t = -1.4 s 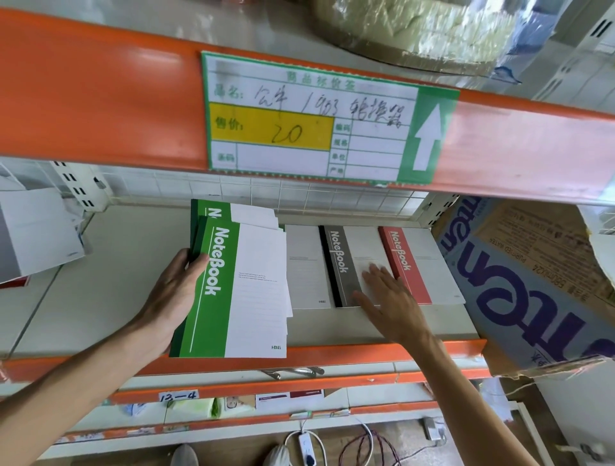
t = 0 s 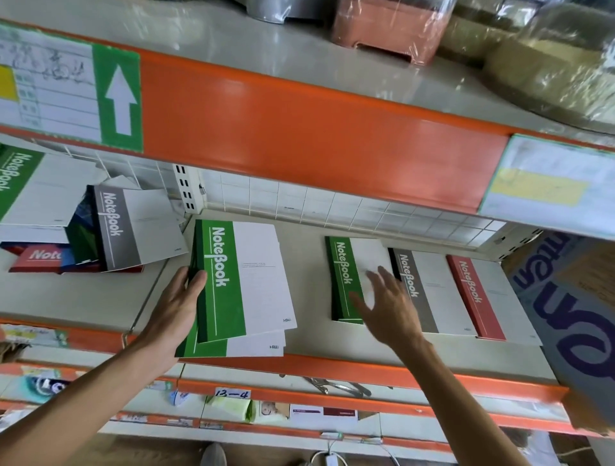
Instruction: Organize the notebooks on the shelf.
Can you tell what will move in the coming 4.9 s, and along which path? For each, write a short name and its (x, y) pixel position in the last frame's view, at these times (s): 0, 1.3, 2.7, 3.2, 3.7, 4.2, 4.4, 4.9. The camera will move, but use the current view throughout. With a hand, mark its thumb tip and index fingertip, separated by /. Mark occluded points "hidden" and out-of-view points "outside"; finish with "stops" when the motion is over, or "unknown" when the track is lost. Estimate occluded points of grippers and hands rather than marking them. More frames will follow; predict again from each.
stack of green notebooks: (235, 298) (235, 304) (252, 290) (237, 285) (235, 285) (246, 289) stops
green and white notebook: (244, 280) (261, 288) (366, 281) hidden hidden hidden hidden hidden
green and white notebook: hidden hidden (260, 303) (350, 274) (373, 276) stops
left hand: (204, 267)/(211, 264) (212, 268)/(216, 259) (223, 269)/(238, 272) (203, 266)/(220, 262) (199, 266)/(215, 260) (212, 269)/(229, 266) (209, 269)/(228, 268) (209, 273)/(226, 276)
right hand: (350, 293)/(369, 274) (300, 308)/(305, 309) (294, 314)/(299, 315) (375, 283)/(380, 279) (391, 280)/(399, 275) (345, 325)/(329, 299) (342, 317)/(329, 302) (341, 317)/(330, 299)

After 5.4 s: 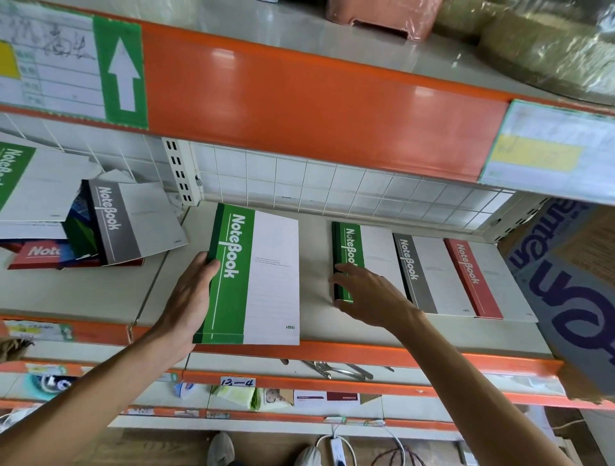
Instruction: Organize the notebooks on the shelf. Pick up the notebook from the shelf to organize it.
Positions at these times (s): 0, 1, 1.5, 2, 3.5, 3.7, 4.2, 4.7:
stack of green notebooks: (251, 276) (244, 268) (261, 274) (357, 258) (361, 260) (361, 260) (361, 260) hidden
green and white notebook: (253, 275) (372, 263) (370, 262) hidden hidden hidden hidden hidden
left hand: (215, 257)/(232, 259) (211, 243)/(218, 231) (227, 253)/(242, 247) (266, 266)/(274, 252) (283, 257)/(300, 231) (239, 261)/(254, 228) outside outside
right hand: (332, 297)/(329, 277) (395, 268)/(402, 265) (323, 281)/(318, 291) (387, 270)/(388, 268) (367, 262)/(372, 252) (320, 255)/(323, 233) (122, 266)/(122, 226) outside/(19, 207)

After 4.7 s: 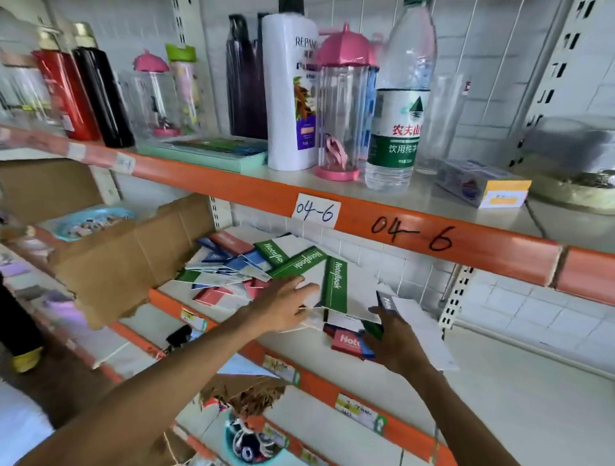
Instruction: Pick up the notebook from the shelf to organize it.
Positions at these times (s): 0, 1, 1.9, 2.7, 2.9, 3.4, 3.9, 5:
stack of assorted notebooks: hidden (328, 281) (316, 288) (319, 291) (308, 291) (292, 285) (262, 292) (248, 284)
left hand: (309, 307)/(319, 283) (294, 300)/(295, 278) (284, 306)/(289, 291) (283, 302)/(301, 300) (278, 311)/(292, 295) (260, 305)/(270, 289) (246, 283)/(249, 280) (235, 274)/(239, 277)
right hand: (360, 332)/(370, 310) (361, 307)/(367, 303) (350, 293)/(346, 300) (357, 290)/(356, 295) (339, 292)/(341, 299) (315, 291)/(320, 297) (287, 291)/(287, 301) (239, 311)/(239, 308)

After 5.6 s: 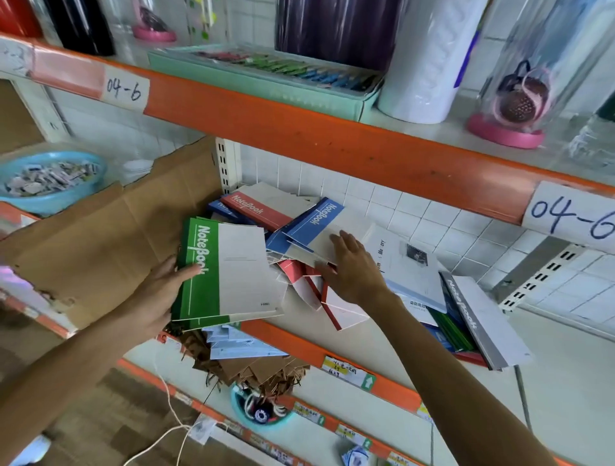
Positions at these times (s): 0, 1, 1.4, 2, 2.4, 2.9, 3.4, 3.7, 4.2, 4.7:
stack of assorted notebooks: (229, 273) (242, 270) (284, 288) (273, 280) (207, 283) (240, 282) (344, 302) (364, 301) (391, 326) (418, 359)
blue and white notebook: (327, 231) (343, 225) (319, 261) (269, 272) (203, 274) (237, 271) (348, 294) (372, 294) (405, 323) (423, 348)
white notebook with photo print: (404, 264) (404, 264) (404, 264) (404, 264) (404, 264) (404, 264) (397, 270) (415, 293) hidden hidden
left hand: (203, 266)/(208, 254) (218, 260)/(220, 245) (263, 268)/(267, 265) (251, 267)/(252, 258) (185, 270)/(182, 252) (222, 271)/(224, 254) (319, 291)/(318, 277) (352, 296)/(341, 293) (375, 312)/(362, 305) (390, 325)/(383, 322)
right hand: (316, 259)/(332, 232) (347, 254)/(345, 227) (350, 302)/(333, 265) (294, 323)/(299, 274) (292, 264)/(311, 224) (380, 296)/(380, 259) (387, 347)/(381, 312) (432, 294)/(431, 290) (416, 318)/(421, 325) (455, 337)/(445, 324)

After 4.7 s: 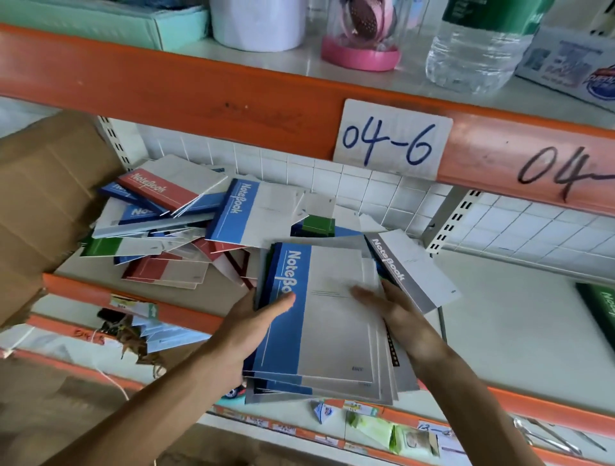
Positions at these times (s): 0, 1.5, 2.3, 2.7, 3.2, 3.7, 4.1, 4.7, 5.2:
stack of assorted notebooks: (325, 320) (203, 350) (211, 355) (302, 338) (482, 403) (574, 425) (516, 362) (505, 344) (532, 352)
blue and white notebook: (254, 213) (317, 185) (229, 343) (309, 328) (496, 389) (594, 410) (589, 360) (582, 326) (597, 324)
blue and white notebook: (315, 310) (205, 342) hidden hidden hidden hidden (514, 355) (495, 332) (520, 341)
left hand: (292, 291)/(290, 288) (185, 311)/(194, 297) (190, 333)/(207, 308) (284, 321)/(283, 305) (457, 355)/(448, 349) (544, 370)/(527, 371) (498, 325)/(489, 326) (487, 313)/(472, 312) (519, 324)/(490, 325)
right hand: (359, 291)/(352, 279) (341, 202)/(334, 201) (283, 311)/(298, 306) (350, 323)/(365, 315) (556, 396)/(552, 410) outside outside (550, 355)/(563, 329) (552, 345)/(564, 324)

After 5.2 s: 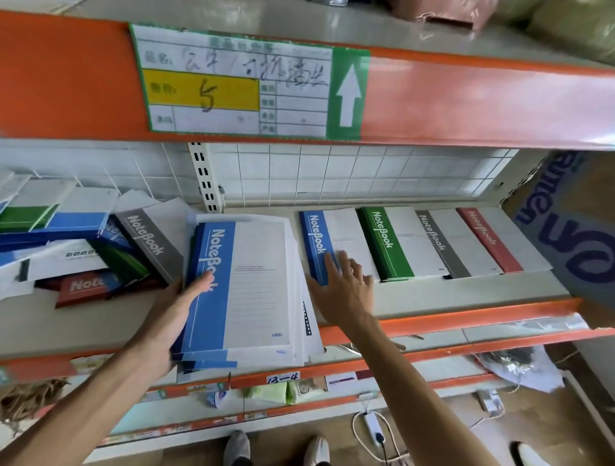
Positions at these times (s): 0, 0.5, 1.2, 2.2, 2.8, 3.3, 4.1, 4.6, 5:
stack of assorted notebooks: (248, 293) (266, 287) (282, 283) (234, 309) (235, 312) (226, 301) (226, 299) (220, 299) (226, 297)
blue and white notebook: (238, 285) (258, 279) (274, 276) (235, 311) (306, 266) (328, 245) (336, 243) hidden hidden
blue and white notebook: hidden hidden hidden hidden (241, 317) (231, 305) (231, 302) (235, 306) (317, 253)
left hand: (214, 271)/(215, 277) (236, 265)/(238, 270) (255, 259)/(257, 268) (205, 292)/(202, 294) (199, 293)/(200, 293) (193, 282)/(192, 277) (193, 281)/(193, 276) (205, 286)/(193, 278) (202, 285)/(190, 277)
right hand: (308, 275)/(327, 251) (403, 258)/(437, 243) (403, 258)/(428, 241) (263, 283)/(276, 273) (330, 250)/(332, 249) (326, 248)/(337, 230) (302, 275)/(322, 246) (265, 295)/(278, 292) (334, 244)/(342, 239)

